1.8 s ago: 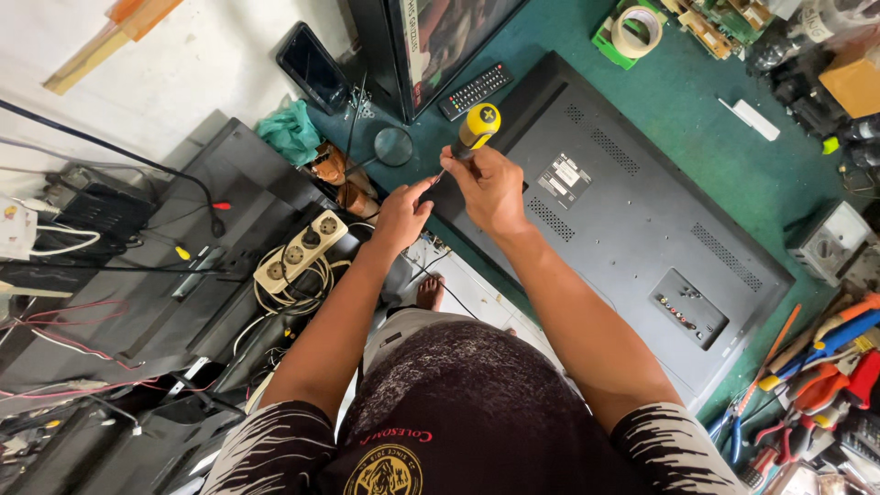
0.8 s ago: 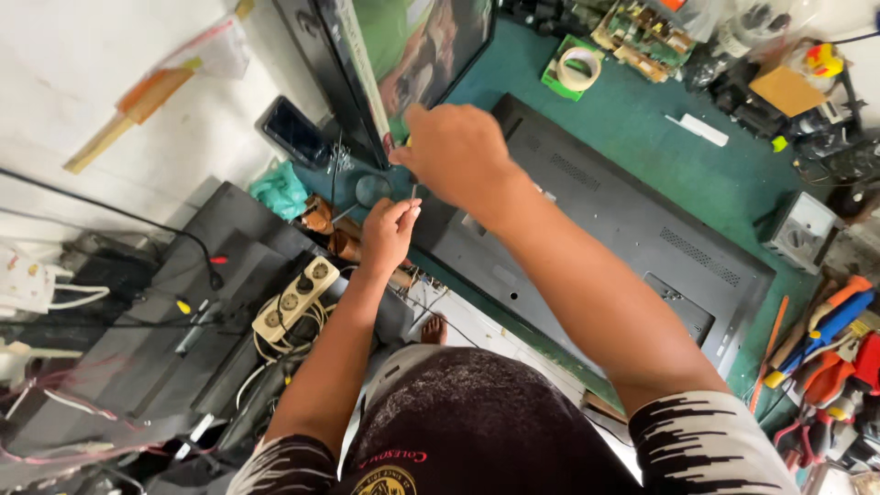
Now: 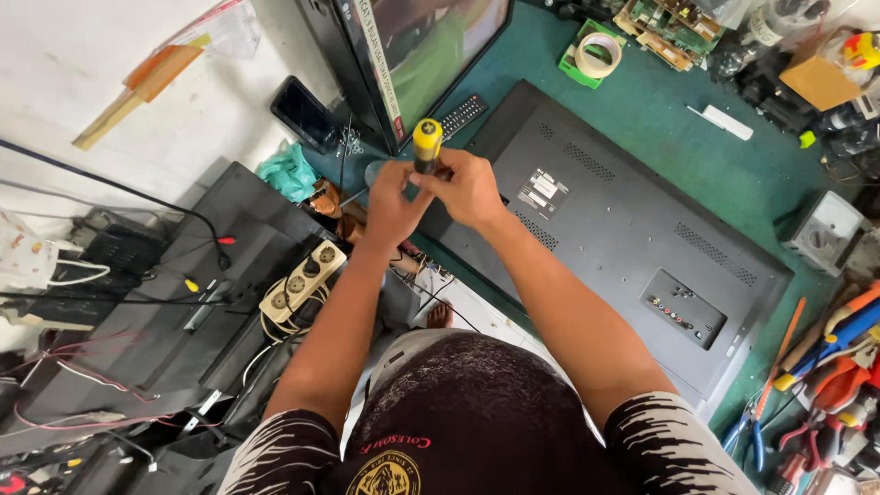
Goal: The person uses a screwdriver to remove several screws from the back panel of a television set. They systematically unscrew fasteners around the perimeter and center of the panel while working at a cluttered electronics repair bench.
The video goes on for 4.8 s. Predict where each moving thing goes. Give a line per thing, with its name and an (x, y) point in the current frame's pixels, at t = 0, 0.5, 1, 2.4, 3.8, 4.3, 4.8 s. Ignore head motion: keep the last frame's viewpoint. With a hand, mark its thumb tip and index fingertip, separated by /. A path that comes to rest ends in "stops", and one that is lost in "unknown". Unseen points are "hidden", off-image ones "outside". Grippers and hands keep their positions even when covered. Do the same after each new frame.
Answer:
yellow and black screwdriver: (424, 157) (425, 154) (423, 162) (492, 154) (601, 298) (561, 280) (546, 295)
left hand: (425, 169)/(416, 189) (428, 189)/(426, 189) (426, 184)/(411, 196) (394, 218)/(402, 214) (505, 243)/(512, 243) (523, 263)/(528, 260) (530, 299)/(522, 287)
right hand: (415, 179)/(429, 176) (412, 176)/(418, 176) (408, 185)/(418, 177) (465, 173)/(469, 156) (571, 290)/(572, 285) (552, 276)/(552, 276) (541, 286)/(548, 285)

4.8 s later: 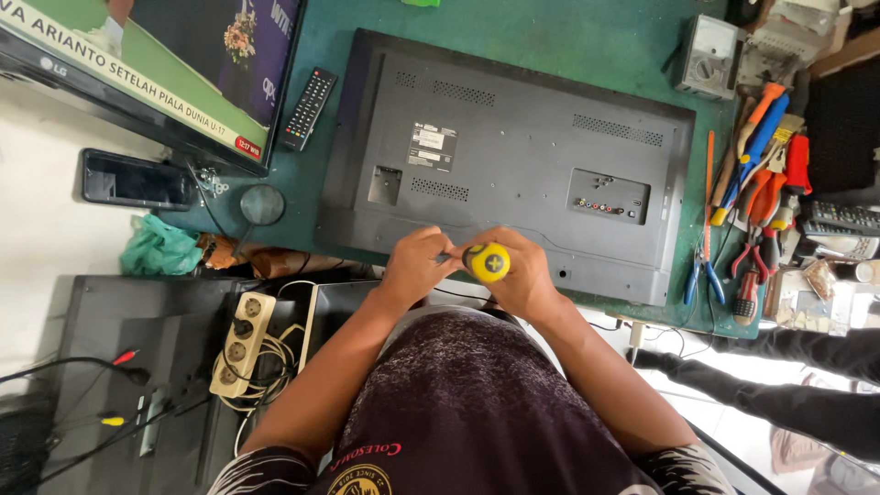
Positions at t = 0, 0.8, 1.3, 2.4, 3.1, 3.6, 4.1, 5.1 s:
yellow and black screwdriver: (474, 258) (533, 251) (509, 258) (475, 225) (465, 224) (475, 231) (485, 218) (493, 232)
left hand: (466, 261)/(454, 254) (435, 263)/(434, 227) (435, 266)/(435, 227) (469, 260)/(460, 256) (465, 249)/(470, 245) (470, 251)/(462, 247) (436, 265)/(430, 219) (438, 259)/(433, 217)
right hand: (460, 262)/(466, 256) (499, 253)/(497, 246) (484, 257)/(478, 255) (475, 251)/(486, 249) (465, 244)/(468, 247) (457, 254)/(456, 238) (462, 248)/(463, 228) (473, 248)/(472, 241)

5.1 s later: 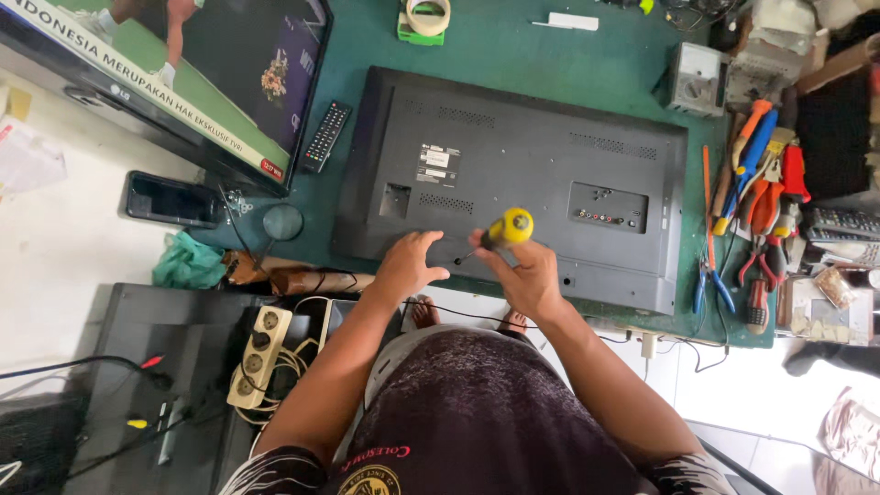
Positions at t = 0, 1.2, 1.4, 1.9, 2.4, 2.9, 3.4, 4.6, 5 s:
yellow and black screwdriver: (495, 237) (696, 288) (686, 292) (633, 292) (635, 293) (624, 283) (635, 287) (610, 257) (612, 254)
left hand: (447, 273)/(441, 234) (492, 240)/(504, 236) (505, 243)/(519, 232) (521, 236)/(531, 233) (539, 252)/(549, 241) (586, 286)/(586, 286) (591, 289)/(588, 286) (617, 286)/(598, 267) (612, 284)/(606, 274)
right hand: (477, 253)/(475, 246) (653, 285)/(663, 273) (655, 289)/(662, 278) (616, 283)/(618, 276) (611, 288)/(612, 284) (624, 304)/(670, 235) (672, 305)/(655, 248) (594, 276)/(597, 267) (607, 277)/(594, 263)

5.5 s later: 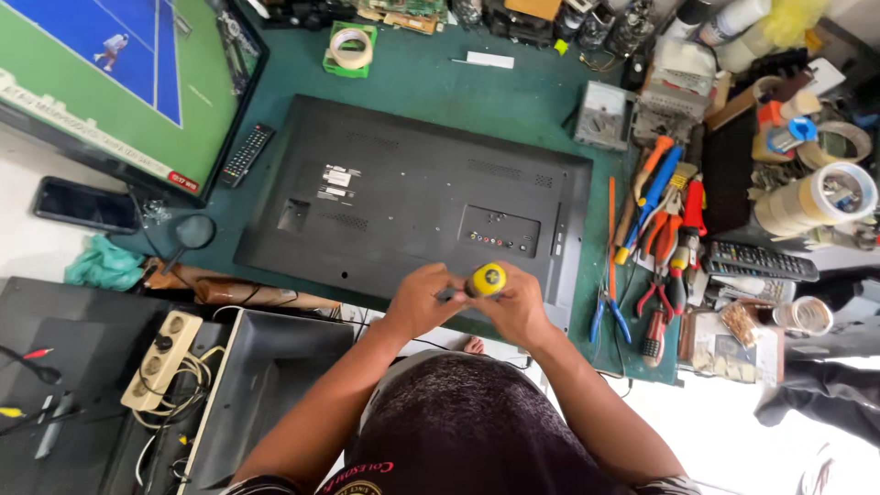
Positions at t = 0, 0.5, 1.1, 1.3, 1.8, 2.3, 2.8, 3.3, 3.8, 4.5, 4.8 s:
yellow and black screwdriver: (478, 283) (467, 277) (467, 292) (473, 278) (489, 279) (571, 280) (696, 307) (733, 340) (747, 356) (739, 349) (740, 349)
left hand: (470, 296)/(462, 293) (471, 306)/(459, 292) (465, 299)/(457, 288) (467, 297)/(460, 292) (426, 278)/(435, 271) (426, 281)/(434, 277) (471, 235)/(479, 240) (476, 244)/(463, 246) (481, 213)/(489, 225) (491, 233)/(488, 235) (480, 205)/(475, 223)
right hand: (459, 299)/(469, 290) (454, 300)/(460, 280) (459, 297)/(464, 291) (462, 293)/(467, 280) (472, 288)/(470, 283) (524, 284)/(529, 271) (634, 287)/(649, 280) (679, 316)/(695, 315) (695, 329)/(710, 327) stops

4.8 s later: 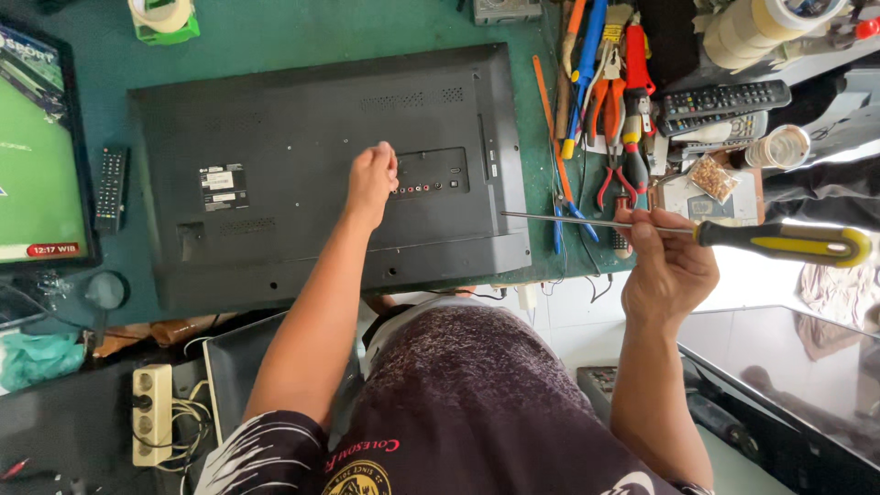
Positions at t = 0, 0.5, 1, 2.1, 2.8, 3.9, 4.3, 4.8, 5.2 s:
yellow and black screwdriver: (698, 234) (666, 216) (660, 212) (676, 193) (680, 182) (370, 170) (392, 49) outside outside
left hand: (387, 145)/(389, 168) (396, 175)/(392, 162) (406, 174)/(402, 181) (424, 160)/(414, 167) (389, 155)/(393, 159) (324, 34)/(333, 27) outside (247, 71)/(244, 56) (200, 220)/(191, 207)
right hand: (641, 221)/(656, 215) (619, 207)/(631, 201) (619, 205)/(631, 197) (622, 197)/(636, 182) (625, 190)/(639, 176) (480, 218)/(457, 189) (437, 100)/(427, 88) (404, 6)/(389, 5) (403, 13)/outside

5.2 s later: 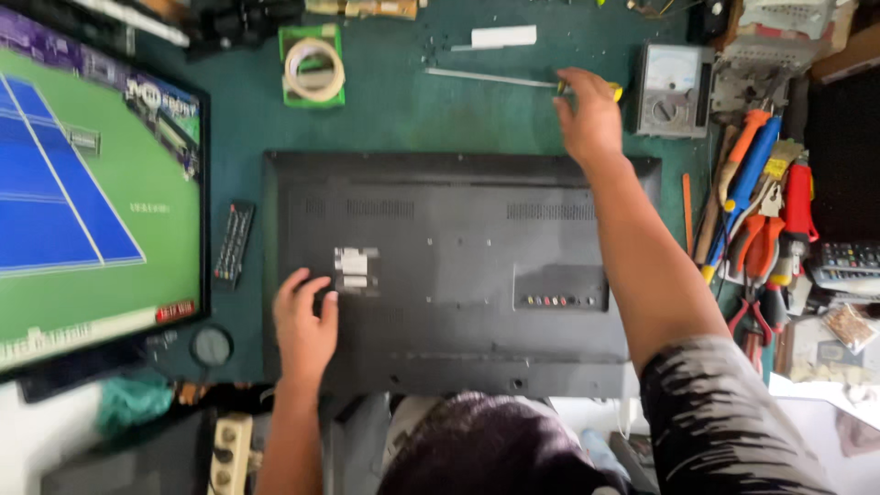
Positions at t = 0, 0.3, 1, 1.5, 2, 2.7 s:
yellow and black screwdriver: (550, 85) hidden hidden hidden (586, 105) (586, 105)
left hand: (331, 291)/(325, 277) (361, 340)/(323, 309) (382, 376)/(382, 335) (560, 384)/(572, 336) (582, 372)/(595, 331) (554, 378)/(575, 338)
right hand: (563, 102)/(562, 78) (601, 308)/(620, 288) (596, 385)/(607, 344) (645, 370)/(641, 358) (630, 362)/(635, 355) (694, 350)/(705, 344)

